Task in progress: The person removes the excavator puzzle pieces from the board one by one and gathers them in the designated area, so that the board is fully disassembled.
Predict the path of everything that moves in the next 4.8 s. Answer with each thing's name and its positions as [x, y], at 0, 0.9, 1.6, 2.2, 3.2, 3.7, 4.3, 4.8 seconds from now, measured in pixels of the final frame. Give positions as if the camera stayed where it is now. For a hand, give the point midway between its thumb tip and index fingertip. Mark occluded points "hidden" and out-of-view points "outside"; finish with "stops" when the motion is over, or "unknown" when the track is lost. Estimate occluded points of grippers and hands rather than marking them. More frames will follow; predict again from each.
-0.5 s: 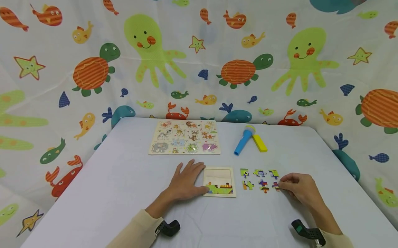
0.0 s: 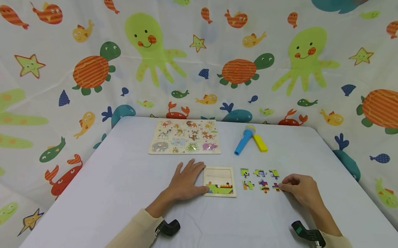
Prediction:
right hand: [279, 186] [272, 174] [241, 175] [217, 179] [207, 188] stops

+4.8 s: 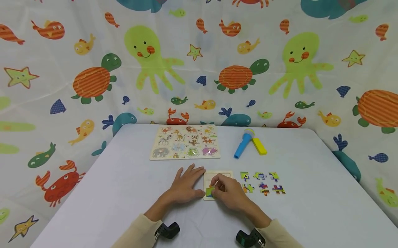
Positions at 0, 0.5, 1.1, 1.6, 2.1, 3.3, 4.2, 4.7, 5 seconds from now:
green jigsaw piece with blue corner: [210, 192] [210, 191] [210, 188] [217, 188] [230, 188] [252, 200] stops
right hand: [209, 190] [209, 190] [209, 187] [216, 185] [229, 186] [250, 198] stops

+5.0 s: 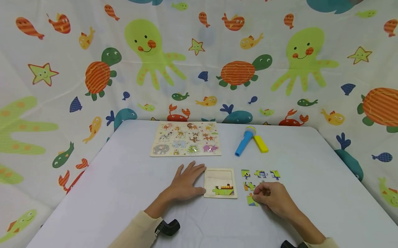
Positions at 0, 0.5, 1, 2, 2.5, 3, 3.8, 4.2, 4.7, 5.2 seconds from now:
right hand: [251, 198] [250, 198] [249, 194] [228, 184] [220, 186] [218, 188] stops

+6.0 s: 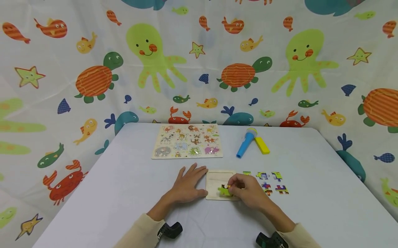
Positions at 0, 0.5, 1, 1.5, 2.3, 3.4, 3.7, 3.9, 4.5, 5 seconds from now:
green jigsaw edge piece with side tabs: [225, 191] [235, 187] [250, 188] [261, 193] [272, 203] [271, 203] [270, 204] [270, 204] [270, 203] [274, 204]
right hand: [225, 189] [237, 185] [250, 186] [262, 190] [271, 200] [272, 202] [272, 202] [272, 203] [270, 200] [259, 189]

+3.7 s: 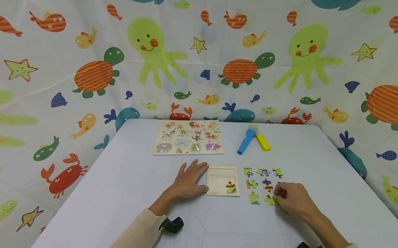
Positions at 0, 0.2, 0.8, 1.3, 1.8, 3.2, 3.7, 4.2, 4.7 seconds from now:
right hand: [272, 199] [272, 199] [270, 197] [260, 186] [244, 182] [229, 193] stops

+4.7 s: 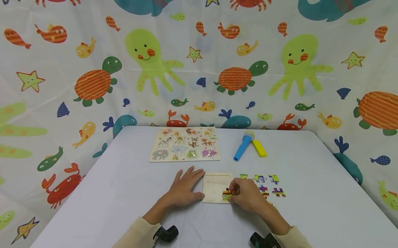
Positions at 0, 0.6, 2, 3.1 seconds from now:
green and orange jigsaw corner piece: [227, 194] [227, 193] [268, 192] [284, 205]
right hand: [226, 197] [227, 193] [267, 193] [283, 203]

